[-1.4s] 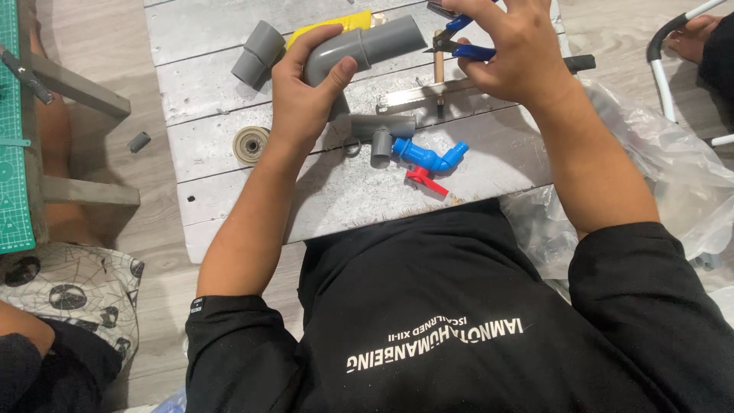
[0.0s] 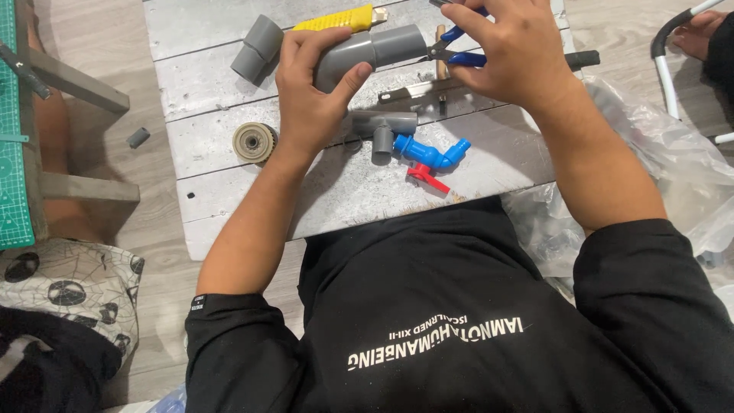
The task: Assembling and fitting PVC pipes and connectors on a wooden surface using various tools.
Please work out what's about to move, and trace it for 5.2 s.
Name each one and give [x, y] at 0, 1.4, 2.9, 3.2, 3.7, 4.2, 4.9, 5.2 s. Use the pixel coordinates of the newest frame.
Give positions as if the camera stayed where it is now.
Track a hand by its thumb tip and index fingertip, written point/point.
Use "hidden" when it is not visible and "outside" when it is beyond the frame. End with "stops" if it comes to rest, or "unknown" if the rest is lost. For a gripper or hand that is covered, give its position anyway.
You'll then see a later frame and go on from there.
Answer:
gray PVC elbow with pipe attached: [362, 53] [357, 68] [363, 58] [365, 55] [369, 52] [372, 46] [384, 65] [382, 67]
blue-handled cutting pliers: [454, 48] [436, 72] [449, 62] [453, 60] [460, 54] [467, 47] [447, 67] [445, 68]
left hand: [370, 67]/[351, 34] [360, 70]/[347, 45] [361, 61]/[348, 40] [361, 60]/[347, 36] [377, 80]/[354, 31] [378, 71]/[365, 27] [365, 97]/[371, 43] [365, 99]/[369, 45]
right hand: [449, 56]/[446, 9] [435, 65]/[452, 49] [438, 48]/[464, 58] [438, 62]/[456, 62] [432, 57]/[452, 63] [445, 57]/[463, 42] [437, 77]/[438, 53] [438, 81]/[442, 60]

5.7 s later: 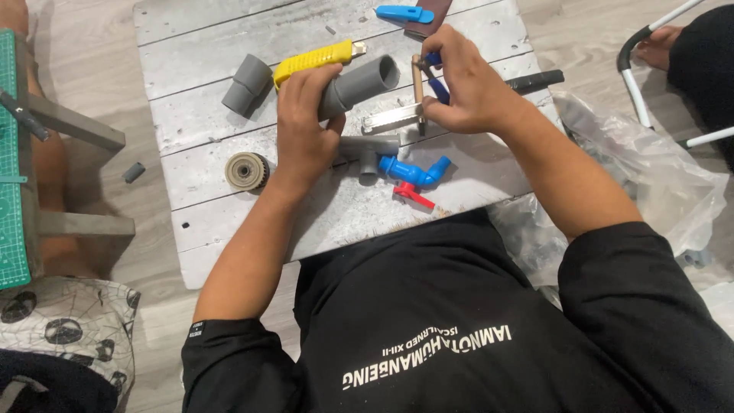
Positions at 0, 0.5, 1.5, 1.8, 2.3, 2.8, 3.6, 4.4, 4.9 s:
gray PVC elbow with pipe attached: [353, 87] [343, 73] [351, 76] [355, 83] [356, 81] [349, 69] [357, 80] [362, 87] [363, 84]
blue-handled cutting pliers: [434, 76] [423, 82] [409, 81] [422, 86] [424, 83] [415, 68] [416, 72] [418, 83] [422, 83]
left hand: [338, 115]/[342, 70] [334, 100]/[326, 56] [328, 102]/[337, 59] [333, 97]/[344, 62] [335, 105]/[345, 62] [318, 87]/[337, 52] [325, 99]/[347, 63] [337, 102]/[353, 71] [335, 103]/[350, 64]
right hand: [432, 104]/[425, 61] [409, 97]/[396, 70] [419, 90]/[393, 84] [427, 70]/[404, 91] [433, 62]/[423, 100] [425, 63]/[427, 86] [420, 67]/[427, 85] [421, 71]/[420, 99] [424, 67]/[429, 98]

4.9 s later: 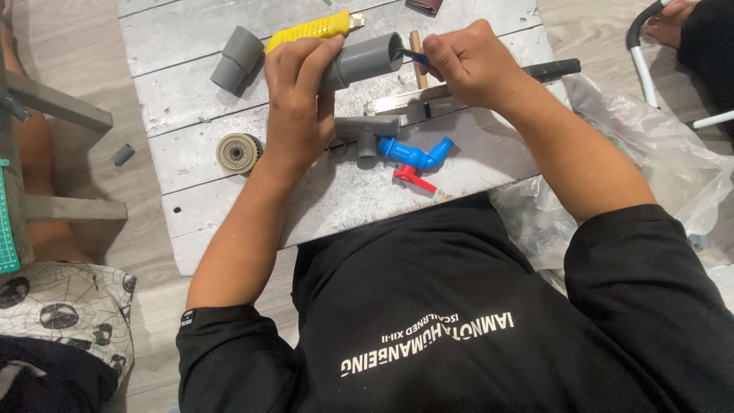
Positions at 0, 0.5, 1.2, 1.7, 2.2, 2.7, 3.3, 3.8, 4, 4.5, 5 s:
gray PVC elbow with pipe attached: [358, 62] [355, 58] [354, 63] [354, 67] [355, 69] [343, 59] [355, 61] [353, 60] [353, 67] [356, 69] [344, 54]
blue-handled cutting pliers: [422, 60] [414, 53] [412, 57] [421, 55] [424, 55] [419, 49] [419, 46] [419, 53] [426, 59] [438, 50] [440, 39]
left hand: [329, 83]/[342, 40] [327, 70]/[341, 31] [318, 86]/[341, 35] [340, 103]/[346, 40] [346, 106]/[351, 46] [330, 91]/[336, 36] [331, 87]/[344, 40] [330, 89]/[341, 39] [341, 99]/[346, 43] [352, 111]/[347, 34] [340, 87]/[339, 43]
right hand: [424, 42]/[430, 76] [417, 40]/[439, 73] [418, 50]/[426, 58] [424, 49]/[431, 67] [430, 46]/[422, 71] [422, 63]/[411, 57] [419, 59]/[411, 51] [413, 62]/[417, 62] [416, 70]/[414, 65] [414, 84]/[419, 41] [419, 63]/[421, 21]

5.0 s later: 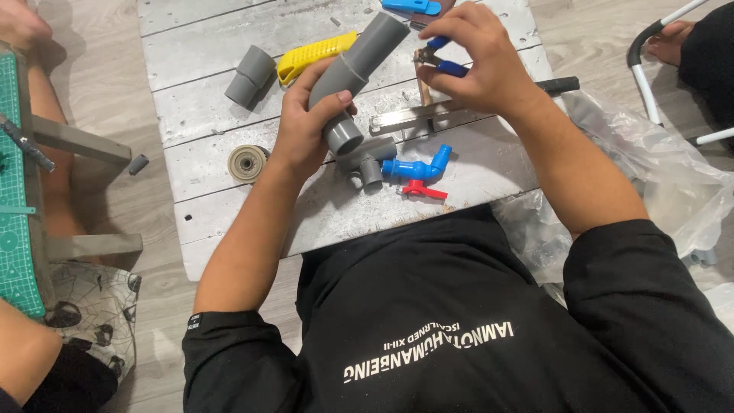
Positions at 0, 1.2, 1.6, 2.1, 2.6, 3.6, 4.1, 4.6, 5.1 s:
gray PVC elbow with pipe attached: [350, 71] [363, 99] [364, 96] [368, 98] [366, 94] [350, 62] [355, 64] stops
blue-handled cutting pliers: [440, 57] [439, 74] [438, 65] [443, 73] [442, 76] [444, 68] [451, 68] [437, 70] [442, 77]
left hand: [345, 101]/[346, 61] [355, 123]/[358, 75] [356, 121]/[359, 74] [360, 121]/[369, 84] [358, 119]/[365, 83] [342, 92]/[332, 43] [346, 88]/[333, 48] [339, 88]/[334, 51] [336, 85]/[339, 55]
right hand: [421, 79]/[423, 41] [434, 98]/[427, 50] [438, 76]/[429, 57] [438, 72]/[438, 58] [434, 80]/[450, 81] [454, 86]/[439, 61] [456, 63]/[436, 78] [448, 64]/[418, 67] [449, 69]/[428, 80]

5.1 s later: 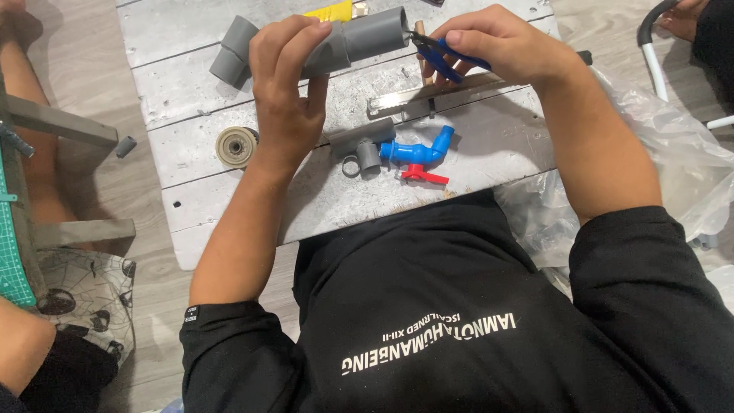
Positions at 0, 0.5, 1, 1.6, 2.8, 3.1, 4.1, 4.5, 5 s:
gray PVC elbow with pipe attached: [347, 42] [350, 48] [352, 50] [358, 50] [348, 48] [350, 49] [351, 65] [347, 58] [358, 74]
blue-handled cutting pliers: [442, 54] [442, 58] [444, 63] [433, 43] [425, 43] [427, 41] [449, 31] [455, 19] [448, 45]
left hand: [326, 64]/[327, 30] [326, 65]/[334, 34] [329, 67]/[338, 38] [330, 69]/[348, 50] [334, 82]/[332, 35] [339, 85]/[331, 32] [348, 105]/[332, 27] [347, 100]/[331, 26] [353, 113]/[348, 45]
right hand: [450, 44]/[427, 57] [451, 53]/[428, 60] [441, 54]/[434, 74] [443, 46]/[427, 43] [438, 38]/[436, 54] [438, 41]/[433, 50] [443, 38]/[445, 36] [449, 35]/[441, 18] [429, 75]/[428, 30]

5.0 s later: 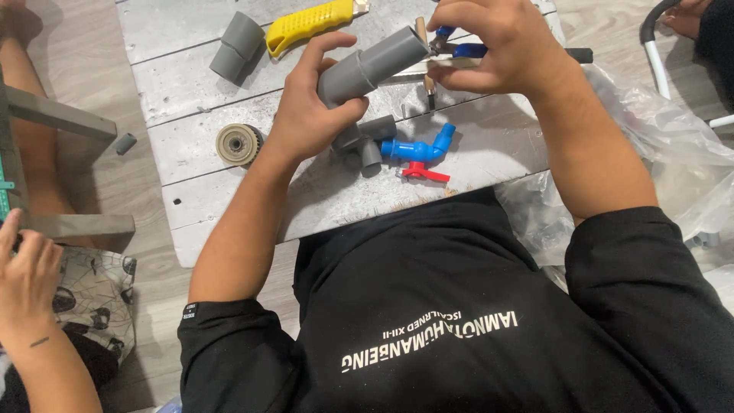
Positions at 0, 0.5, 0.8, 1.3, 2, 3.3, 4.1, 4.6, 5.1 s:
gray PVC elbow with pipe attached: [362, 71] [366, 75] [366, 77] [362, 77] [361, 80] [352, 65] [349, 53] stops
blue-handled cutting pliers: [453, 44] [458, 53] [456, 50] [452, 56] [450, 61] hidden [443, 51] [440, 35] [441, 40]
left hand: [357, 111]/[353, 42] [361, 116]/[361, 46] [360, 118]/[361, 50] [355, 116]/[355, 48] [351, 112]/[350, 52] [360, 95]/[337, 44] [334, 92]/[329, 32] [347, 80]/[327, 26] [356, 83]/[334, 27]
right hand: [433, 73]/[434, 29] [436, 83]/[431, 38] [438, 81]/[434, 34] [434, 79]/[434, 38] [449, 65]/[443, 41] unknown

